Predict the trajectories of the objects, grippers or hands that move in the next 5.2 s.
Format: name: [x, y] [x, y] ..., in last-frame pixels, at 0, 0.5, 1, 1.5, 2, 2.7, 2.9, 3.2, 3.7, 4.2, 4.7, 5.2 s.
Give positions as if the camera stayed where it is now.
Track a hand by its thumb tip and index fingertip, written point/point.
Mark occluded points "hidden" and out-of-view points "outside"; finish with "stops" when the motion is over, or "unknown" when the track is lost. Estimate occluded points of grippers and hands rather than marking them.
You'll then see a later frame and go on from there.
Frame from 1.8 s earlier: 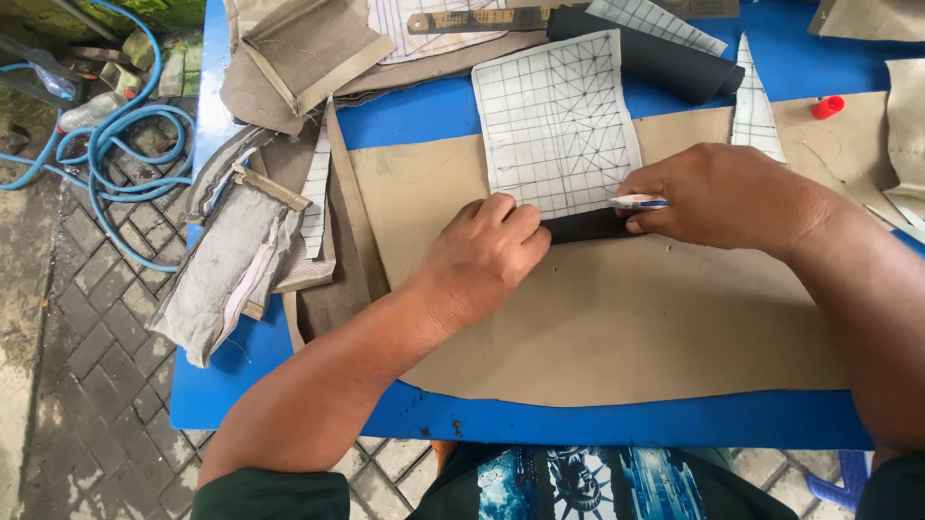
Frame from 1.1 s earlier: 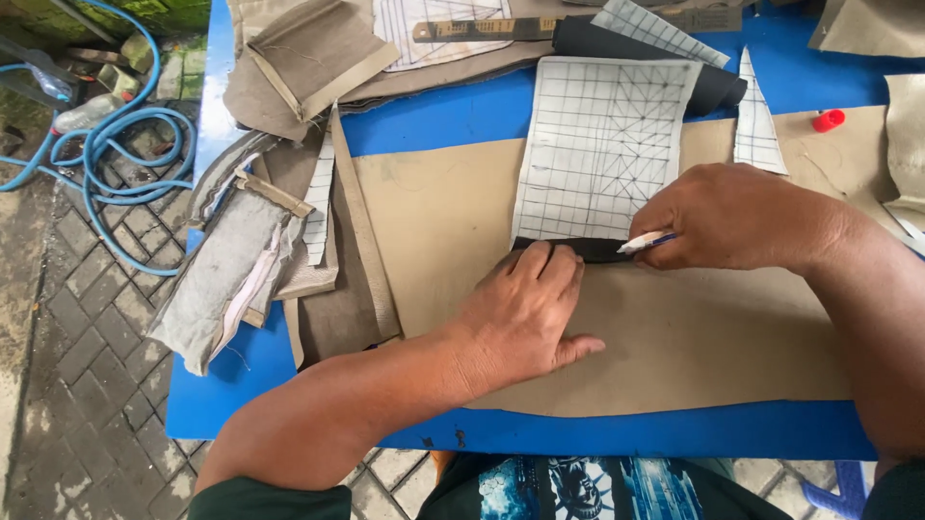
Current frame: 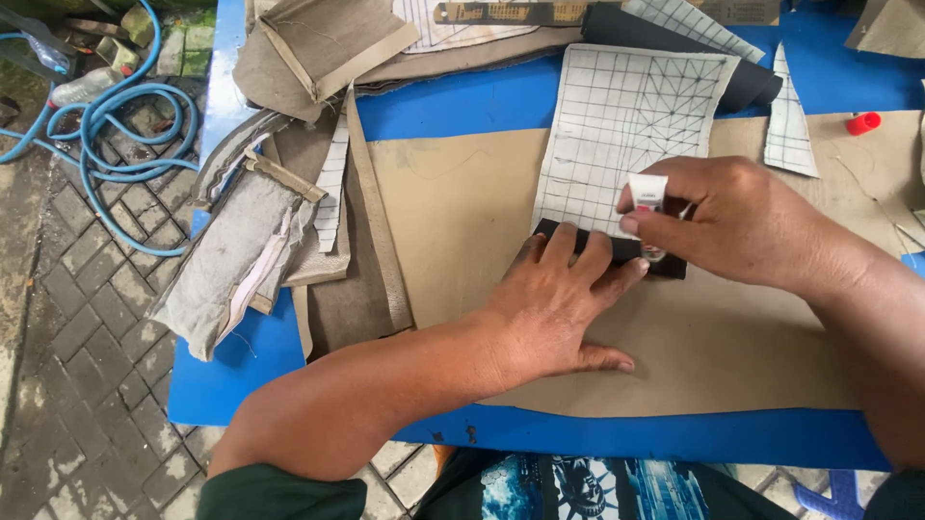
black sheet with white grid-printed backing: [629, 159] [632, 160] [630, 149] [626, 163] [633, 148] [607, 155] [610, 156] [610, 154] [609, 154] [599, 197] [595, 200] [595, 188]
small white glue tube: [647, 211] [650, 176] [581, 195] [714, 206] [686, 244] [680, 215] [685, 214] [683, 209] [662, 259] [710, 242] [643, 208] [564, 237]
left hand: [630, 371]/[639, 256] [637, 381]/[646, 265] [641, 378]/[641, 259] [637, 382]/[644, 263] [547, 227]/[548, 231] [544, 232]/[538, 227] [546, 235]/[556, 198] [609, 310]/[624, 229] [613, 307]/[613, 229] [629, 385]/[629, 274] [633, 411]/[616, 286] [633, 407]/[604, 293]
right hand: [632, 220]/[631, 218] [622, 197]/[622, 175] [564, 206]/[563, 194] [685, 222]/[689, 212] [659, 250]/[649, 233] [656, 219]/[668, 213] [659, 217]/[668, 210] [655, 218]/[666, 206] [676, 247]/[646, 227] [671, 260]/[668, 239] [636, 239]/[637, 215] [574, 252]/[548, 236]

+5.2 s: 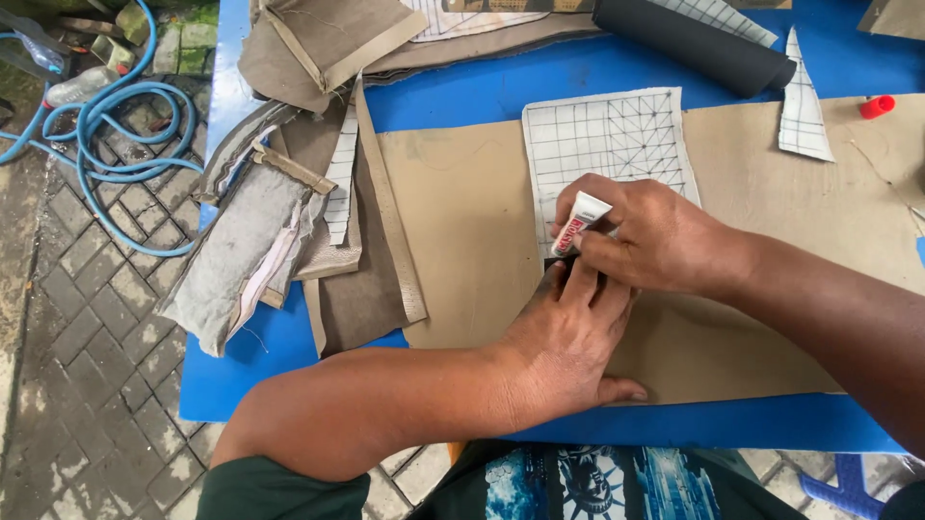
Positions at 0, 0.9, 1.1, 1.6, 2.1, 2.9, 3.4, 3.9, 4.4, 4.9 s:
black sheet with white grid-printed backing: [607, 176] [611, 174] [608, 171] [608, 171] [610, 174] [599, 170] [606, 167] [606, 151] [599, 183] [606, 193]
small white glue tube: [577, 225] [714, 242] [688, 215] [682, 232] [719, 170] [633, 167] [690, 220] [672, 195] [675, 237] [690, 185]
left hand: [649, 395]/[617, 282] [591, 265]/[619, 238] [582, 234]/[590, 212] [658, 370]/[649, 252] [641, 377]/[642, 258] [632, 376]/[639, 255] [626, 339]/[644, 253] [557, 195]/[587, 188] [628, 300]/[645, 232] [642, 379]/[643, 268]
right hand: [587, 241]/[560, 226] [685, 256]/[672, 239] [672, 228]/[667, 204] [688, 225]/[656, 210] [703, 193]/[677, 168] [620, 198]/[613, 184] [670, 249]/[663, 228] [689, 194]/[658, 175] [681, 233]/[658, 214] [679, 210]/[661, 179]

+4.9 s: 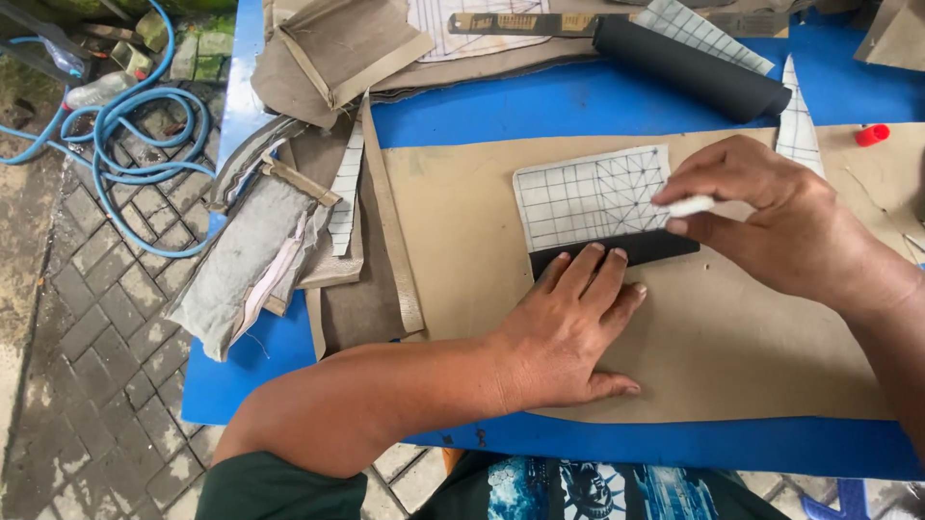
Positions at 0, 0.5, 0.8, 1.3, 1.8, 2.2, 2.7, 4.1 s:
black sheet with white grid-printed backing: [604, 211] [599, 199] [592, 213] [601, 204] [604, 195] [601, 192] [621, 244] [626, 256]
small white glue tube: [685, 207] [547, 211] [630, 193] [687, 218] [664, 206] [673, 221] [691, 263] [651, 230]
left hand: [636, 395]/[638, 286] [634, 389]/[637, 281] [636, 394]/[638, 285] [626, 344]/[635, 268] [574, 210]/[570, 217] [577, 233]/[574, 210] [603, 286]/[633, 270] [625, 386]/[623, 285]
right hand: [674, 230]/[657, 201] [533, 235]/[535, 221] [620, 224]/[619, 210] [660, 250]/[656, 226] [668, 209]/[649, 196] [677, 228]/[647, 204] [703, 281]/[670, 261] [649, 248]/[636, 232]

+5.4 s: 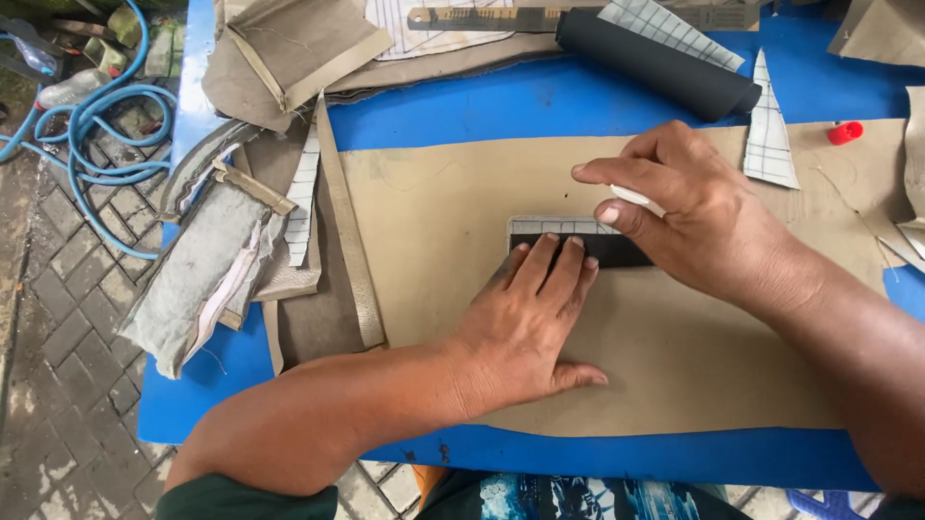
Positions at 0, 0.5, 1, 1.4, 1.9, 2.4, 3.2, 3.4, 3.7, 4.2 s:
black sheet with white grid-printed backing: [593, 243] [585, 247] [597, 247] [594, 249] [586, 257] [593, 250] [588, 247] [590, 248] [594, 247] [594, 293]
small white glue tube: [634, 199] [558, 229] [682, 181] [623, 219] [632, 245] [652, 201] [654, 208] [658, 208] [669, 190] [652, 231]
left hand: [605, 383]/[587, 262] [606, 384]/[589, 256] [592, 370]/[589, 265] [590, 369]/[587, 266] [550, 256]/[559, 239] [541, 271]/[571, 245] [533, 263]/[569, 237] [534, 259]/[568, 237] [538, 255]/[571, 235] [570, 292]/[546, 282]
right hand: [604, 208]/[584, 169] [560, 246]/[534, 223] [656, 192]/[657, 207] [612, 228]/[616, 225] [626, 254]/[602, 238] [627, 211]/[625, 216] [608, 224]/[611, 224] [610, 232]/[626, 231] [629, 206]/[638, 216] [622, 254]/[614, 248]

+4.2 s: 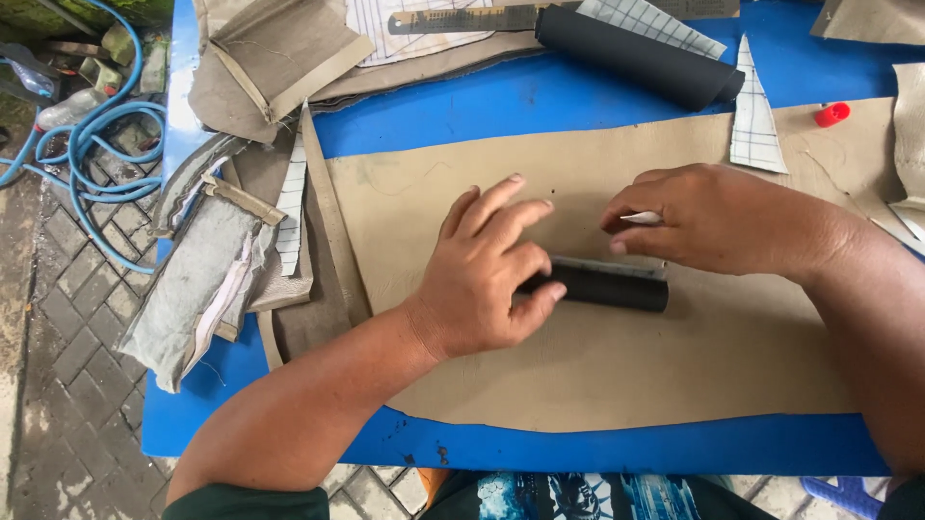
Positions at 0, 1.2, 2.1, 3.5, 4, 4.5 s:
black sheet with white grid-printed backing: [584, 283] [549, 165] [555, 186] [550, 184] [550, 179] [548, 171]
small white glue tube: [640, 218] [608, 266] [601, 249] [610, 287] [655, 250] [633, 255]
left hand: [559, 284]/[536, 275] [518, 275]/[538, 288] [513, 310]/[536, 276] [494, 303]/[537, 257] [497, 299]/[536, 267] [517, 283]/[512, 286]
right hand: [611, 243]/[603, 237] [621, 262]/[611, 259] [590, 284]/[586, 252] [598, 317]/[578, 302] [641, 271]/[640, 255] [630, 273]/[613, 267]

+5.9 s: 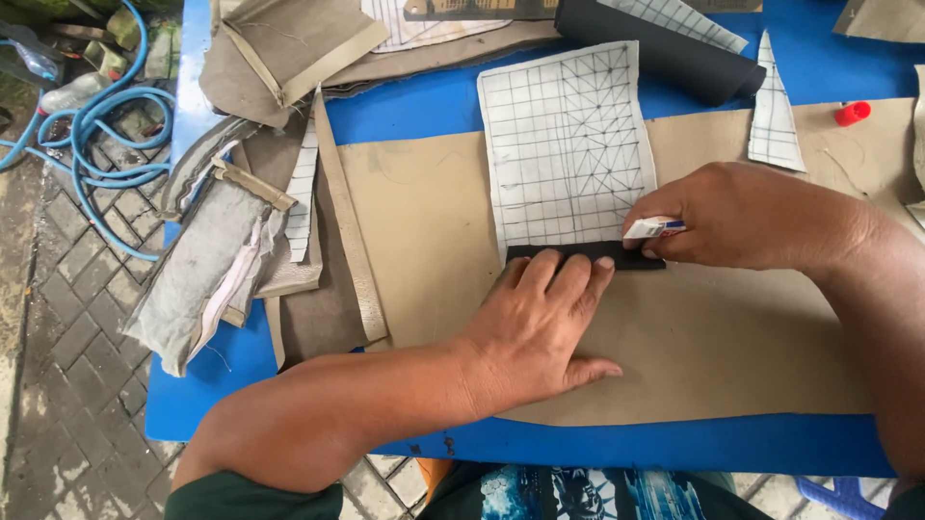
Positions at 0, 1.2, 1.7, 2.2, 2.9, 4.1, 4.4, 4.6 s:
black sheet with white grid-printed backing: [569, 162] [571, 162] [571, 161] [568, 155] [571, 146] [560, 137] stops
small white glue tube: [655, 228] [561, 231] [672, 207] [666, 218] [652, 196] [539, 180] [540, 183] [570, 179]
left hand: [621, 375]/[605, 258] [632, 390]/[596, 266] [631, 380]/[605, 253] [548, 275]/[581, 241] [586, 288]/[594, 223] [620, 346]/[568, 247] [617, 346]/[568, 256] [614, 345]/[575, 243]
right hand: [651, 244]/[627, 242] [552, 242]/[536, 220] [658, 225]/[645, 215] [653, 245]/[638, 236] [644, 218]/[647, 192] [521, 205]/[513, 191] [527, 204]/[530, 209] [557, 202]/[559, 197]

